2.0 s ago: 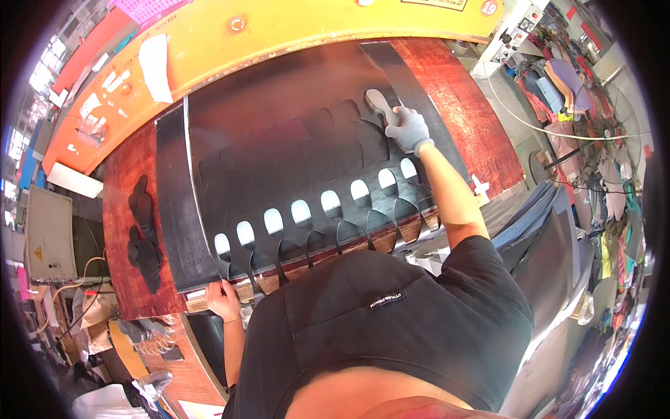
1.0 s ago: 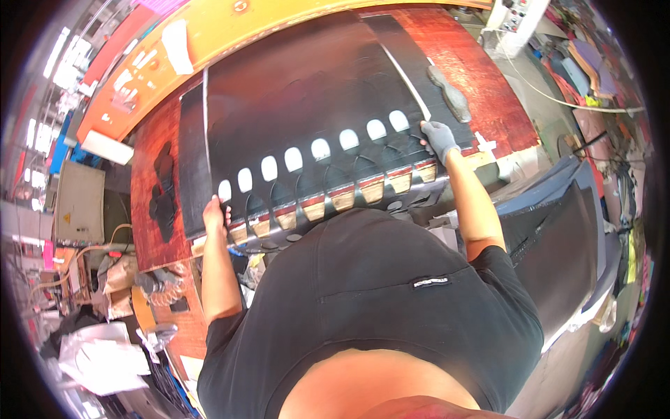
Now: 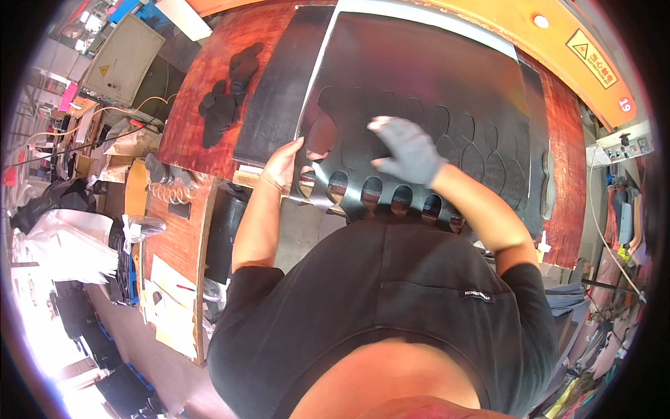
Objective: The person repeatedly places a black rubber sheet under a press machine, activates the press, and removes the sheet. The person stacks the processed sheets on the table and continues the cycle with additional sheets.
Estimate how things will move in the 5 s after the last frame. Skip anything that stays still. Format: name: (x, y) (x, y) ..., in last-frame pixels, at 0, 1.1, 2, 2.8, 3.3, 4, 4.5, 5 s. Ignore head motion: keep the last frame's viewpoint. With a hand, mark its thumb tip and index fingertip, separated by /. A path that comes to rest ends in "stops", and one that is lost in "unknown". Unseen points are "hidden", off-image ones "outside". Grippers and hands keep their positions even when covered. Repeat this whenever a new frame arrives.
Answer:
black rubber sheet with cutouts: (414, 131) (413, 133) (410, 132) (411, 125) (411, 127) (412, 125) (417, 123) (421, 114)
bunch of black cut insoles: (321, 134) (351, 144) (407, 59) (377, 145) (432, 62) (455, 99) (429, 159) (443, 140)
left hand: (300, 136)/(316, 139) (342, 147)/(341, 147) (354, 170)/(344, 146) (357, 135)/(366, 129) (377, 162)/(364, 135) (384, 145)/(376, 131) (422, 158)/(418, 160) (420, 155)/(422, 153)
right hand: (381, 160)/(377, 127) (356, 153)/(350, 134) (414, 76)/(415, 66) (377, 164)/(377, 129) (441, 78)/(440, 71) (444, 105)/(447, 106) (438, 182)/(436, 162) (448, 146)/(454, 137)

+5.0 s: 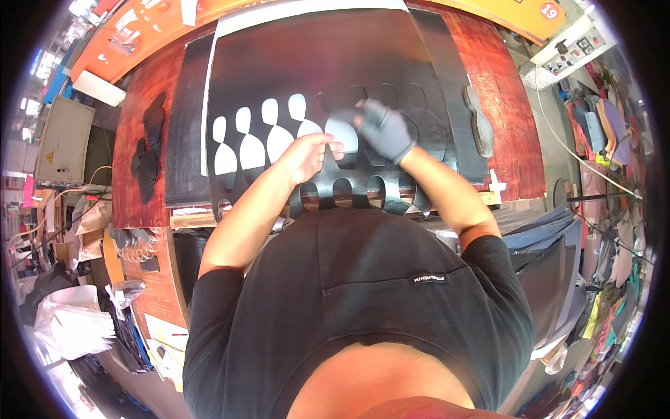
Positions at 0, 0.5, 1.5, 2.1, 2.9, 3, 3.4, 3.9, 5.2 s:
black rubber sheet with cutouts: (325, 100) (332, 95) (333, 89) (335, 88) (341, 87) (340, 85) (347, 85) (301, 95) (318, 108)
bunch of black cut insoles: (351, 115) (375, 136) (370, 126) (403, 132) (428, 137) (429, 136) (435, 108) (390, 127) (176, 168)
left hand: (330, 140)/(336, 137) (365, 144)/(365, 147) (361, 143)/(369, 141) (400, 141)/(396, 142) (423, 149)/(419, 150) (426, 149)/(425, 149) (422, 138)/(423, 142) (393, 107)/(391, 101) (221, 178)/(216, 176)
right hand: (356, 119)/(360, 108) (387, 153)/(379, 131) (386, 148)/(380, 123) (418, 159)/(420, 134) (440, 161)/(442, 137) (440, 162)/(445, 135) (453, 127)/(461, 106) (398, 166)/(399, 131) (446, 163)/(455, 165)

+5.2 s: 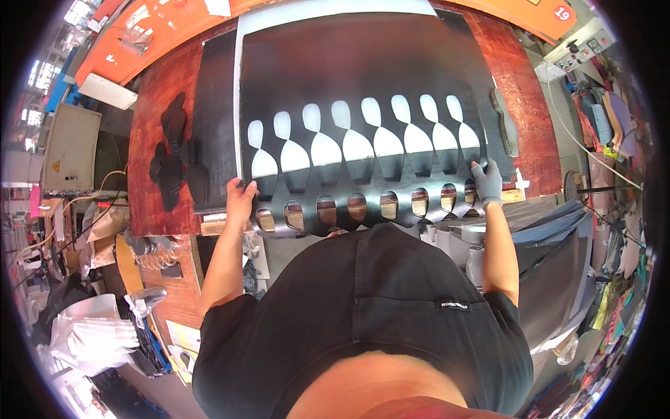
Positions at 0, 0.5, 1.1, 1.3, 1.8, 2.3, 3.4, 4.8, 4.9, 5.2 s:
metal insole-shaped cutting die: (506, 124) (506, 124) (506, 124) (506, 124) (506, 124) (506, 124) (506, 124) (264, 88) (264, 90) (261, 100)
black rubber sheet with cutouts: (356, 110) (357, 121) (358, 121) (354, 120) (359, 127) (365, 141) (374, 159) (381, 113) (383, 113) (388, 111)
left hand: (251, 182)/(244, 180) (250, 200)/(246, 195) (241, 190)/(244, 201) (242, 181)/(227, 174) (264, 78)/(241, 67) (251, 60)/(249, 62) (260, 94)/(265, 83) (256, 181)/(250, 169) (256, 181)/(250, 169) (256, 169)/(247, 153)
right hand: (475, 164)/(481, 165) (474, 190)/(480, 188) (479, 165)/(476, 173) (510, 146)/(519, 142) (505, 130)/(520, 124) (477, 123)/(487, 115) (479, 122)/(488, 116) (259, 93)/(284, 76) (258, 94)/(283, 77) (255, 110)/(279, 86)

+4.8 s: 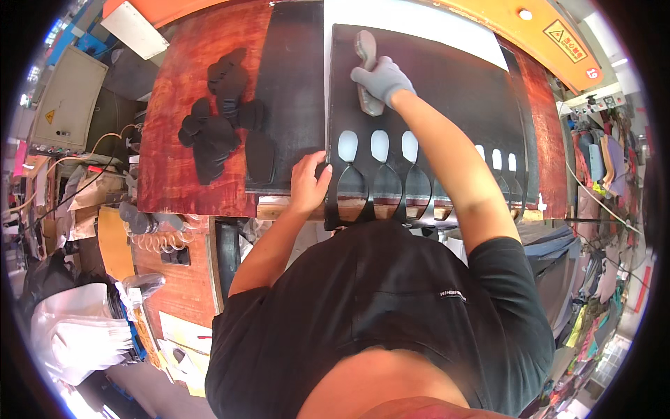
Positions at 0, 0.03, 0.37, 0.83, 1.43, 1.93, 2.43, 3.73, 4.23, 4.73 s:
metal insole-shaped cutting die: (367, 73) (365, 75) (362, 85) (359, 89) (357, 89) (332, 14) stops
black rubber sheet with cutouts: (429, 126) (430, 127) (435, 126) (438, 131) (433, 133) (404, 46) stops
red wooden sliding press table: (546, 147) (546, 147) (546, 147) (546, 147) (546, 147) (551, 144) (544, 102) (541, 80) (529, 54) (517, 26)
left hand: (329, 168)/(324, 154) (329, 168)/(324, 154) (334, 154)/(327, 135) (339, 148)/(333, 127) (339, 147)/(332, 126) (325, 186)/(318, 181) (323, 77)/(311, 87) (302, 14)/(289, 28) (324, 19)/(314, 26) (327, 6)/(317, 4)
right hand: (359, 77)/(379, 69) (356, 77)/(377, 70) (345, 92)/(370, 76) (337, 94)/(364, 77) (337, 96)/(363, 78) (505, 178)/(518, 178) (501, 117)/(508, 115) (494, 60)/(493, 66) (513, 81)/(509, 87) (505, 53)/(510, 56)

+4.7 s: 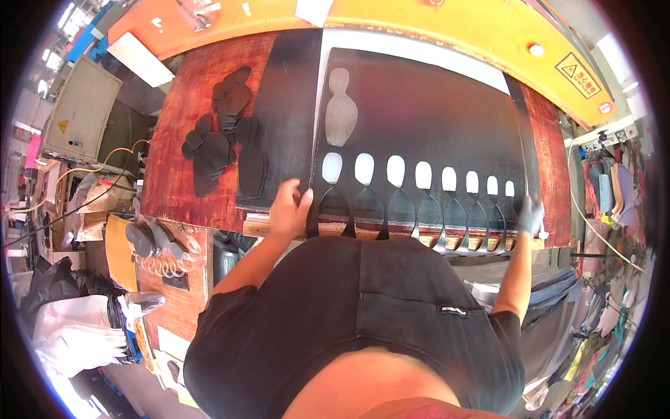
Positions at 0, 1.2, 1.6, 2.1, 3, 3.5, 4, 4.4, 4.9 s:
metal insole-shaped cutting die: (340, 108) (386, 104) (380, 100) (365, 111) stops
black rubber sheet with cutouts: (421, 147) (433, 151) (429, 149) (393, 320) stops
red wooden sliding press table: (552, 173) (560, 182) (560, 182) (560, 182) (564, 266) (568, 261) (564, 261) (544, 297) (506, 353)
left hand: (309, 192)/(297, 183) (325, 159)/(318, 145) (323, 156)/(314, 142) (314, 168)/(304, 154) (290, 190)/(283, 194) (287, 177)/(278, 186) (291, 173)/(279, 180) (298, 253)/(289, 260) (299, 318)/(287, 309)
right hand: (525, 193)/(531, 190) (368, 106)/(388, 92) (365, 104)/(383, 89) (416, 113)/(438, 96) (550, 230)/(552, 220) (532, 213)/(532, 211) (525, 201)/(524, 202) (515, 255)/(516, 251) (498, 305)/(508, 299)

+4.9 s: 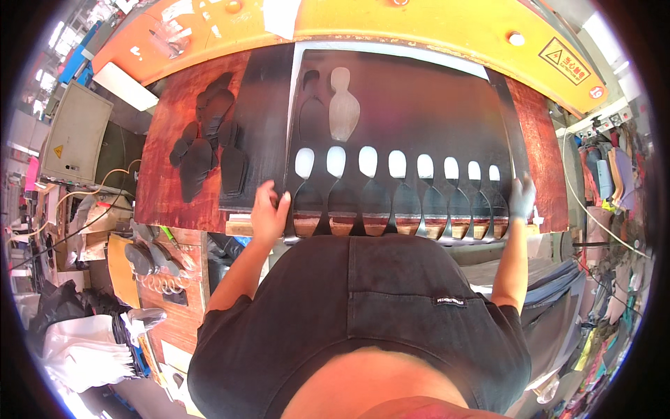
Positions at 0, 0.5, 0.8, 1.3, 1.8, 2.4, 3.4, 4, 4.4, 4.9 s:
metal insole-shaped cutting die: (342, 106) (342, 127) (371, 123) (374, 125) (368, 55) (368, 55) (368, 55) (368, 55) (368, 55) (378, 126)
black rubber sheet with cutouts: (398, 138) (398, 138) (398, 138) (398, 138) (398, 138) (398, 138) (398, 138) (398, 138) (398, 138) (398, 169)
red wooden sliding press table: (542, 157) (541, 173) (541, 173) (541, 173) (541, 173) (541, 101) (541, 91) (542, 123) (548, 166) (548, 166)
left hand: (287, 192)/(273, 183) (300, 180)/(296, 165) unknown
right hand: (512, 176)/(519, 170) (328, 136)/(343, 115) (356, 130)/(371, 103) (360, 135)/(371, 108) (447, 160)/(463, 142) (498, 112)/(501, 113) (483, 93)/(485, 101) (509, 163)/(508, 166) (494, 153)/(500, 145) (370, 128)/(380, 110)

